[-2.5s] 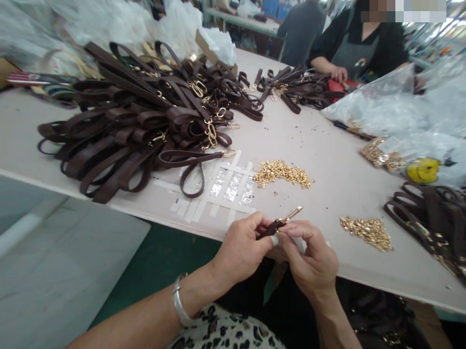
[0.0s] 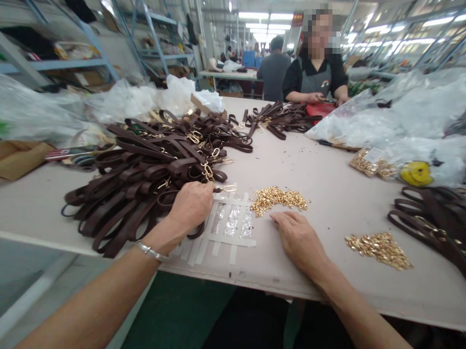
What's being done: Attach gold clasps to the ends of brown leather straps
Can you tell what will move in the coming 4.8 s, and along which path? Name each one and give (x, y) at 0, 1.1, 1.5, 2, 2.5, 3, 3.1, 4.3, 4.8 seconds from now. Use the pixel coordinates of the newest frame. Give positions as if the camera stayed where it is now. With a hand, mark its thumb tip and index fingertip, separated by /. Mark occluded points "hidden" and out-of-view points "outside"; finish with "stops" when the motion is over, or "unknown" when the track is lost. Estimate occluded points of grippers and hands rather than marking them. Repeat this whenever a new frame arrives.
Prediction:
brown leather strap with gold clasp: (193, 197) (272, 262) (272, 263) (272, 268) (277, 262) (276, 264) (276, 263) (276, 264) (380, 280)
left hand: (208, 194)/(210, 194) (272, 269)/(283, 252) (275, 275)/(289, 255) (279, 275)/(291, 256) (284, 266)/(288, 248) (285, 272)/(288, 256) (289, 275)/(289, 260) (273, 273)/(287, 262) (251, 239)/(255, 228)
right hand: (280, 225)/(271, 218) (287, 273)/(292, 269) (286, 268)/(288, 266) (288, 269)/(290, 264) (316, 251)/(314, 245) (353, 235)/(347, 230) (351, 235)/(344, 232) (286, 262)/(296, 248) (380, 247)/(386, 238)

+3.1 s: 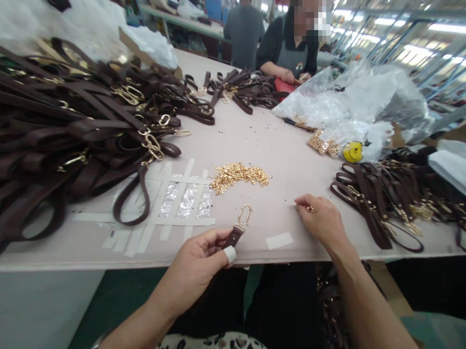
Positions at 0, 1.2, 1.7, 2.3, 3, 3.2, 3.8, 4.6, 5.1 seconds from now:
brown leather strap with gold clasp: (230, 241) (235, 242) (317, 241) (375, 219) stops
brown leather strap with gold clasp: (133, 196) (133, 196) (133, 196) (131, 191) (154, 277) (167, 275) (215, 243) (223, 250) (223, 246)
left hand: (242, 251)/(244, 237) (227, 251)/(242, 239) (202, 220)/(208, 208) (139, 184)/(146, 172) (184, 238)/(194, 226) (195, 239)/(206, 229) (222, 255)/(234, 241) (225, 253)/(239, 245) (223, 244)/(230, 226)
right hand: (302, 206)/(297, 204) (241, 238)/(252, 223) (323, 213)/(327, 206) (259, 214)/(252, 208) (233, 207)/(230, 202) (236, 214)/(238, 208) (231, 245)/(231, 241) (233, 246)/(242, 245) (303, 218)/(302, 211)

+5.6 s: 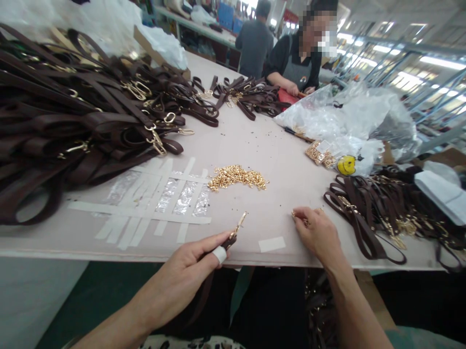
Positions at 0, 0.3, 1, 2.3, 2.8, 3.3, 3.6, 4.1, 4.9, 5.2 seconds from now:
brown leather strap with gold clasp: (215, 264) (207, 250) (196, 247) (250, 244) (307, 230) (364, 215) stops
brown leather strap with gold clasp: hidden hidden hidden hidden hidden (97, 168) (123, 173) (129, 195) (215, 237) (214, 240)
left hand: (227, 252)/(237, 235) (226, 256)/(234, 234) (231, 256)/(231, 246) (240, 254)/(240, 250) (202, 227)/(211, 212) (139, 160)/(145, 158) (146, 167)/(155, 162) (148, 190)/(163, 188) (219, 243)/(232, 230) (217, 247)/(233, 230)
right hand: (298, 218)/(295, 214) (296, 216)/(294, 215) (242, 247)/(242, 242) (237, 256)/(233, 243) unknown

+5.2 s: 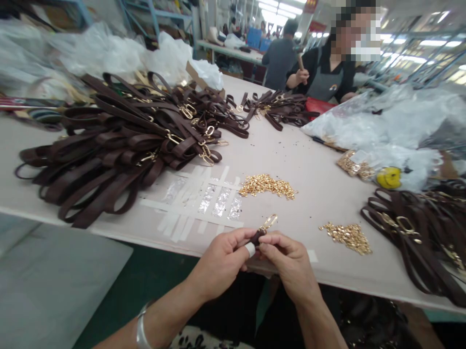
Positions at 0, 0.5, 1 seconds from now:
brown leather strap with gold clasp: (252, 241) (259, 248) (258, 241)
left hand: (255, 248)/(268, 234) (264, 254)/(275, 236) (267, 246)/(273, 233)
right hand: (259, 245)/(258, 245) (274, 246)/(278, 246) (326, 228)/(321, 224)

